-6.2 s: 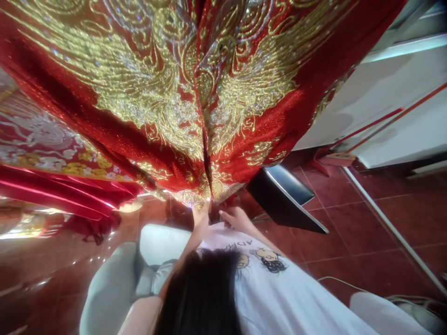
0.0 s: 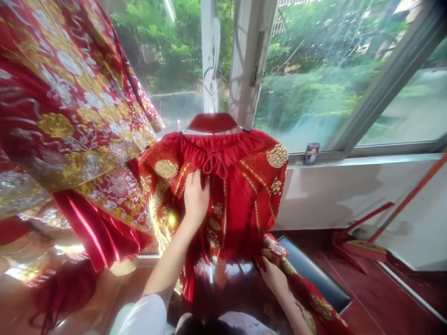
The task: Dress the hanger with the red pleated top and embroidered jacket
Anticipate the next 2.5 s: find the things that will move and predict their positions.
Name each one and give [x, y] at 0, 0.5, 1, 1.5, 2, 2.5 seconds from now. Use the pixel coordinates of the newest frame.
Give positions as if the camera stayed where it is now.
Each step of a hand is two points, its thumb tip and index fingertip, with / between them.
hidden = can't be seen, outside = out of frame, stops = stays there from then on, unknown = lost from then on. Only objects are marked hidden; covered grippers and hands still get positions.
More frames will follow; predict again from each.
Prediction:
red jacket with gold embroidery: [300, 293] [282, 288] stops
left hand: [206, 177]/[205, 169] [202, 228]/[209, 233] [212, 180]/[216, 173] [211, 205]/[204, 207] [213, 200]/[210, 201] [211, 202]/[216, 206]
right hand: [263, 264]/[258, 259] [234, 220]/[224, 211] [228, 168]/[221, 164] [228, 234]/[233, 240] [219, 205]/[214, 202] [216, 204]/[218, 203]

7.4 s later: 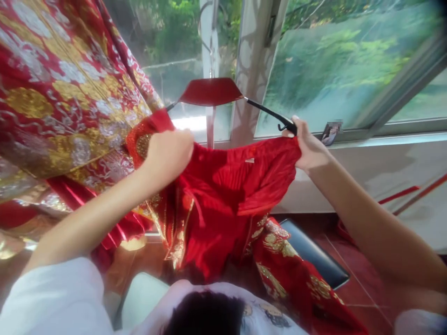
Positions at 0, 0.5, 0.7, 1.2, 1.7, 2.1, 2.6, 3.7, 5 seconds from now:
red pleated top with gold trim: [217, 197] [243, 193] [245, 187] [247, 174] [218, 187] [213, 189] [216, 186] [215, 191] [222, 188]
left hand: [195, 136]/[195, 134] [273, 85]/[263, 103] [284, 75]/[271, 95] [268, 77]/[262, 89] [183, 99]/[187, 88] [163, 112]/[157, 130] [174, 115]/[158, 127] [157, 138]/[152, 132] [204, 190]/[206, 189]
right hand: [291, 113]/[289, 139] [320, 123]/[321, 124] [321, 116]/[340, 108] outside/[356, 7] [280, 117]/[279, 105] [265, 111]/[258, 101] [266, 112]/[267, 115] [289, 126]/[289, 123] [236, 168]/[243, 176]

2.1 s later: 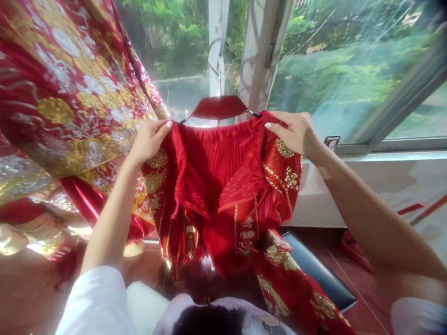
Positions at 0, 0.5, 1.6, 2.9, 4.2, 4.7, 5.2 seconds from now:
red pleated top with gold trim: [215, 194] [217, 191] [217, 196] [223, 194] [215, 197] [221, 195] [219, 185]
left hand: [172, 122]/[165, 137] [181, 124]/[166, 134] [165, 144]/[160, 139] [206, 196]/[207, 195] [180, 120]/[168, 130] [179, 120]/[177, 133] [221, 224]/[215, 220]
right hand: [264, 125]/[258, 115] [265, 126]/[266, 128] [286, 139]/[286, 136] [237, 175]/[243, 183] [263, 124]/[257, 117] unknown

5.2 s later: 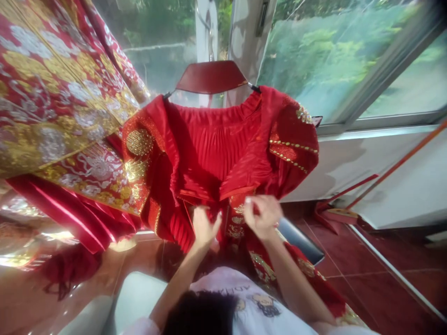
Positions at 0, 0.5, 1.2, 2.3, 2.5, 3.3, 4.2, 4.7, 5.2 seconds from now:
left hand: [216, 212]/[210, 209] [213, 215]/[213, 225] [213, 218]/[213, 229] [208, 211]/[209, 215] [206, 211]/[208, 213] [198, 201]/[203, 207] [209, 192]/[207, 194] [206, 197]/[196, 199] [190, 210]/[188, 205]
right hand: [248, 195]/[246, 199] [212, 217]/[212, 219] [212, 216]/[215, 224] [209, 175]/[211, 184] [201, 185]/[205, 196] [217, 193]/[219, 207] [212, 203]/[210, 209] [211, 204]/[209, 208] [212, 204]/[212, 211]

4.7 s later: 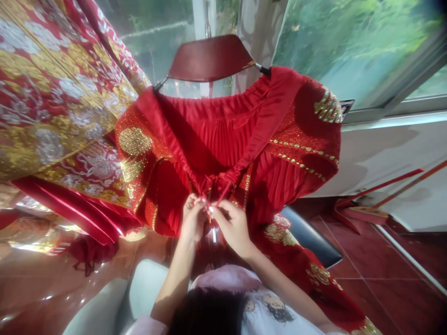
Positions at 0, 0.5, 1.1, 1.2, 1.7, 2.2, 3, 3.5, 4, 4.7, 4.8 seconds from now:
red pleated top with gold trim: [222, 169] [220, 171] [220, 174] [218, 174] [219, 176] [217, 177] [216, 181] [215, 179] [217, 177] [218, 182] [217, 183]
left hand: [206, 199]/[196, 200] [191, 210]/[190, 205] [156, 163]/[155, 169] [158, 157]/[158, 167] [209, 159]/[211, 158] [184, 140]/[168, 142] [214, 129]/[210, 137] [214, 141]/[214, 145] [195, 148]/[194, 151] [209, 139]/[199, 136] [208, 138]/[198, 137]
right hand: [211, 207]/[210, 211] [212, 208]/[212, 214] [271, 169]/[261, 169] [269, 163]/[261, 165] [255, 155]/[243, 161] [274, 130]/[269, 131] [225, 128]/[213, 125] [222, 133]/[211, 139] [252, 131]/[252, 140] [247, 122]/[253, 130] [246, 122]/[250, 132]

